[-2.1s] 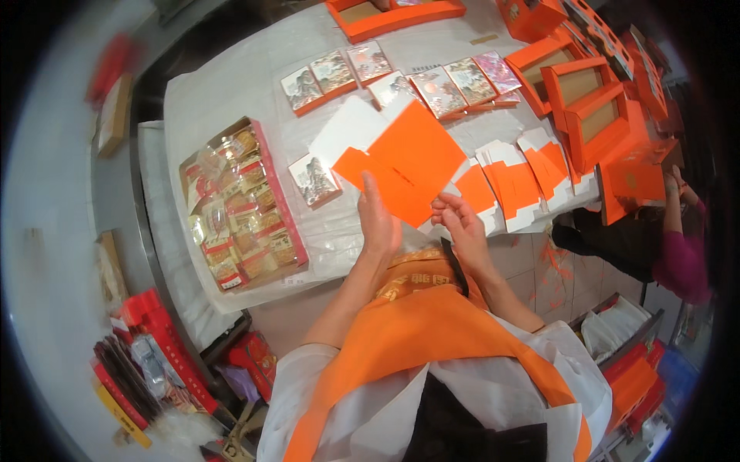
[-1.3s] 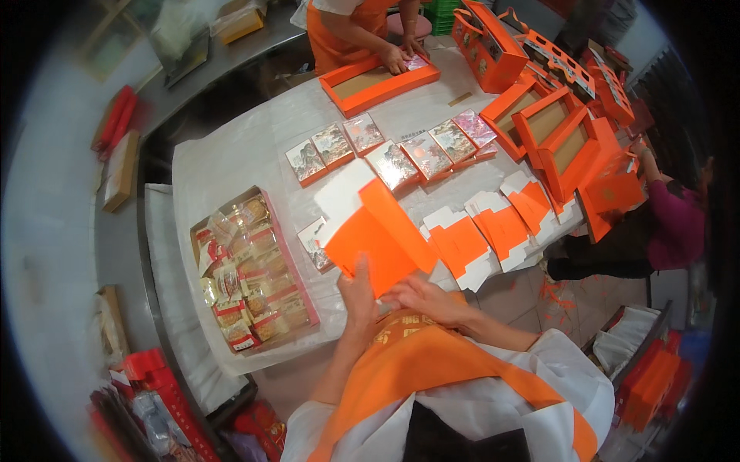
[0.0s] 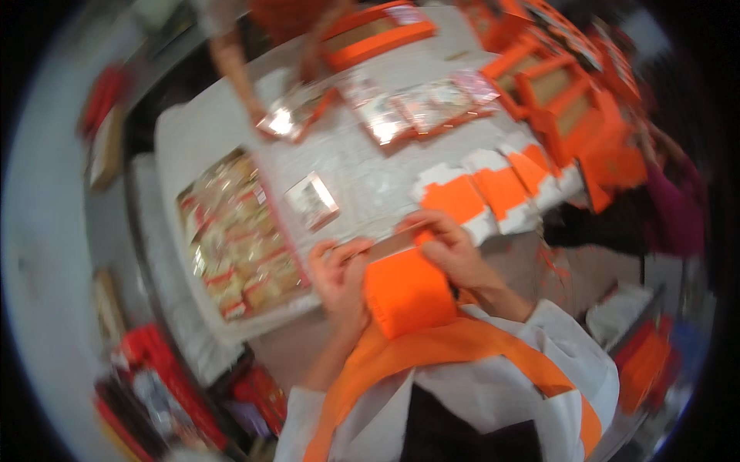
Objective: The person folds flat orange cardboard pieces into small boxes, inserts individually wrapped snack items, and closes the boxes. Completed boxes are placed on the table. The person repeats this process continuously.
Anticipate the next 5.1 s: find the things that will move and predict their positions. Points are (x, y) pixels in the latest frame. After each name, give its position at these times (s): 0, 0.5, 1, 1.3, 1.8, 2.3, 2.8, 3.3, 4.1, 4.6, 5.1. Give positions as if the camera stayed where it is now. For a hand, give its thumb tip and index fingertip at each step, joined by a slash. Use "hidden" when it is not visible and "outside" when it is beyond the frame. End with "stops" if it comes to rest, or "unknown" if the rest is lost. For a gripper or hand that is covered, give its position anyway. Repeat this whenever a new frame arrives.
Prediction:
orange box with pink blossom picture: (408, 291) (417, 297) (414, 297) (415, 292) (414, 287) (417, 289) (407, 287) (319, 312) (270, 358) (270, 292) (382, 276)
wrapped snack: hidden hidden hidden hidden (227, 296) (227, 296) (227, 296) (227, 296) (223, 305) (266, 256) hidden
left hand: (358, 260)/(341, 241) (372, 264)/(373, 252) (368, 258)/(375, 245) (370, 261)/(379, 247) (379, 264)/(378, 236) (383, 266)/(391, 249) (386, 275)/(378, 256) (290, 319)/(281, 322) (263, 385)/(269, 381) (251, 321)/(245, 311) (351, 288)/(338, 267)
right hand: (418, 249)/(403, 219) (412, 254)/(407, 241) (418, 239)/(404, 237) (426, 236)/(412, 239) (444, 231)/(420, 234) (448, 237)/(420, 246) (430, 254)/(417, 223) (289, 273)/(276, 253) (223, 294)/(218, 291) (266, 271)/(275, 265) (378, 239)/(372, 234)

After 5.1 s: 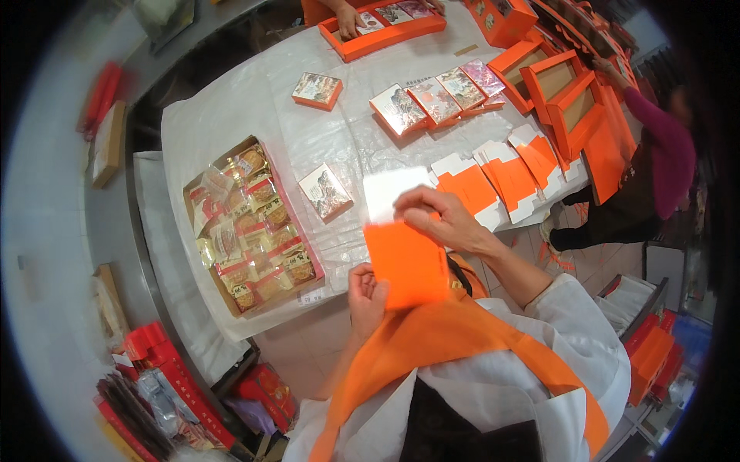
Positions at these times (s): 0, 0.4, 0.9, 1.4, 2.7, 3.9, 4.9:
orange box with pink blossom picture: (407, 261) (421, 284) (419, 282) (417, 277) (424, 255) (344, 180) (342, 179)
left hand: (374, 275)/(359, 254) (390, 262)/(392, 256) (386, 261)/(379, 257) (406, 267)/(391, 253) (427, 259)/(419, 232) (320, 208)/(295, 200) (374, 248)/(358, 239)
right hand: (406, 222)/(398, 217) (436, 238)/(422, 232) (444, 227)/(440, 239) (437, 250)/(437, 235) (407, 212)/(402, 198) (364, 191)/(366, 195) (526, 173)/(535, 159)

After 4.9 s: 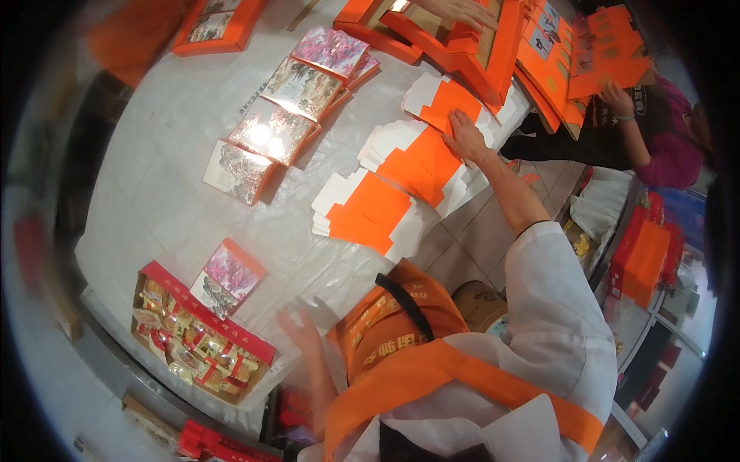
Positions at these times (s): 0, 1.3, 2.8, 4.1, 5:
orange box with golden landscape picture: (451, 107) (265, 374) (304, 454) outside (275, 459)
left hand: (302, 311)/(284, 307) (265, 350)/(265, 320) (310, 413)/(270, 380) (272, 408)/(270, 395) (277, 410)/(262, 406)
right hand: (444, 135)/(451, 110) (341, 306)/(327, 301) (323, 384)/(310, 375) (297, 388)/(285, 387) (263, 397)/(269, 399)

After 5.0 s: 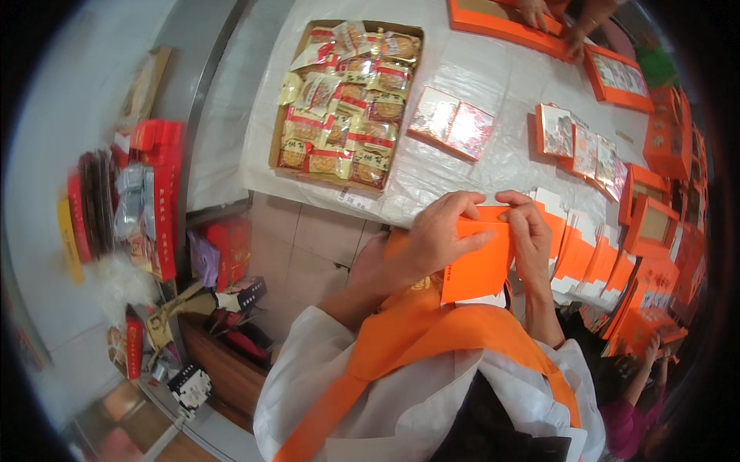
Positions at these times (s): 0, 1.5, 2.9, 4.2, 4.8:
orange box with golden landscape picture: (478, 256) (412, 156) (520, 290) (522, 281) (516, 267)
wrapped snack: (377, 136) (480, 132) hidden hidden hidden
left hand: (482, 229)/(472, 210) (370, 161)/(352, 145) (500, 220)/(500, 231) (498, 239)/(504, 232) (481, 227)/(492, 207)
right hand: (511, 212)/(500, 217) (500, 147)/(495, 148) (537, 265)/(530, 264) (534, 257)/(535, 249) (530, 251)/(531, 249)

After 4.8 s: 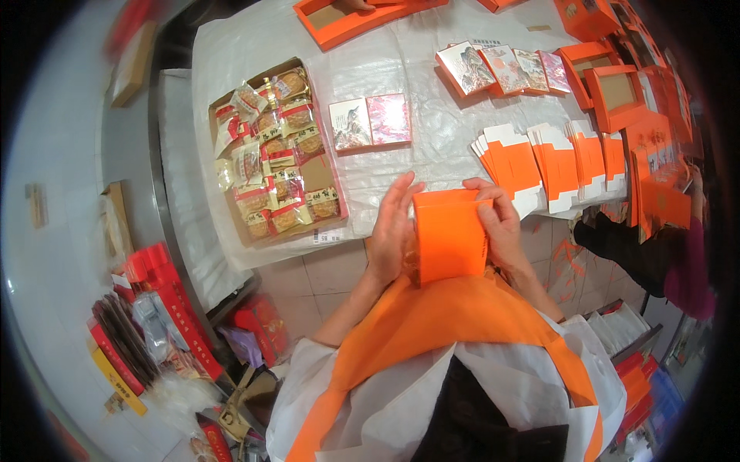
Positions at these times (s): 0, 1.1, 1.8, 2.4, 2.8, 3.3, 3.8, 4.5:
orange box with golden landscape picture: (450, 236) (409, 126) (397, 125) stops
flat orange box blank: hidden hidden (598, 149) (592, 155) (589, 159) (591, 161) (591, 166) (590, 169)
stack of flat orange box blanks: (510, 166) (510, 166) (510, 166) (510, 166) (510, 166) (500, 153) (490, 151) (486, 153)
stack of flat orange box blanks: (556, 169) (556, 169) (556, 169) (556, 169) (556, 169) (542, 153) (528, 153) (528, 153)
stack of flat orange box blanks: (587, 159) (587, 159) (587, 159) (587, 159) (587, 159) (571, 140) (558, 144) (559, 144)
stack of flat orange box blanks: (614, 156) (614, 156) (614, 156) (599, 148) (596, 150) (596, 153) (592, 159) (591, 162)
left hand: (410, 211)/(416, 184) (390, 183)/(383, 177) (426, 209)/(422, 204) (497, 199)/(492, 187) (449, 201)/(436, 195) (464, 179)/(457, 175) (457, 177)/(450, 172) (451, 180)/(444, 177)
right hand: (479, 202)/(478, 200) (416, 156)/(419, 146) (583, 154)/(595, 151) (593, 158)/(609, 150) (593, 161)/(606, 153) (603, 157)/(604, 156) (603, 163)/(605, 160) (602, 165)/(604, 162)

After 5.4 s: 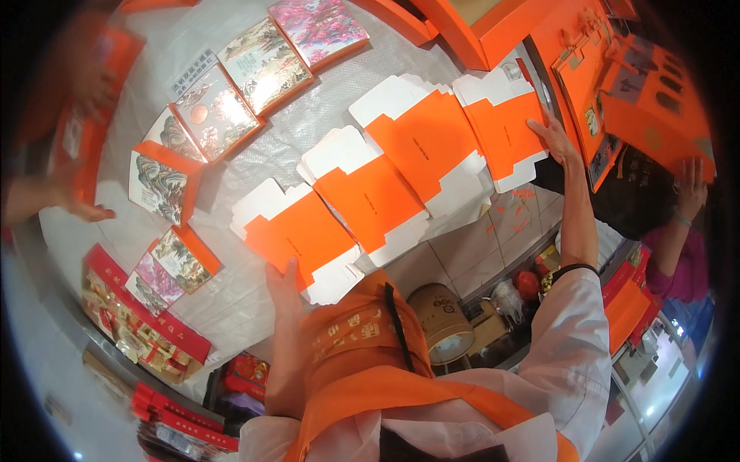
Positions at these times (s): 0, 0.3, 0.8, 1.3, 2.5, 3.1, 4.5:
flat orange box blank: (506, 131) (498, 126) (497, 144) (463, 163) (385, 193) (513, 193) outside
stack of flat orange box blanks: (301, 238) (291, 249) (283, 244) (275, 293) (217, 325) stops
stack of flat orange box blanks: (368, 199) (357, 211) (349, 216) (322, 263) (252, 296) (254, 308) (254, 308)
stack of flat orange box blanks: (424, 142) (415, 150) (418, 157) (367, 209) (291, 280) (303, 307) hidden
stack of flat orange box blanks: (506, 133) (498, 129) (499, 146) (462, 170) (382, 201) (394, 268) hidden
left hand: (290, 258)/(284, 250) (290, 263)/(282, 255) (284, 261)/(275, 249) (281, 304)/(274, 293) (273, 310)/(244, 308) (394, 321)/(372, 286) outside/(257, 461)
right hand: (528, 120)/(529, 102) (520, 112)/(515, 93) (515, 131)/(511, 114) (483, 152)/(477, 132) (364, 234)/(393, 192) (495, 221)/(497, 186) outside

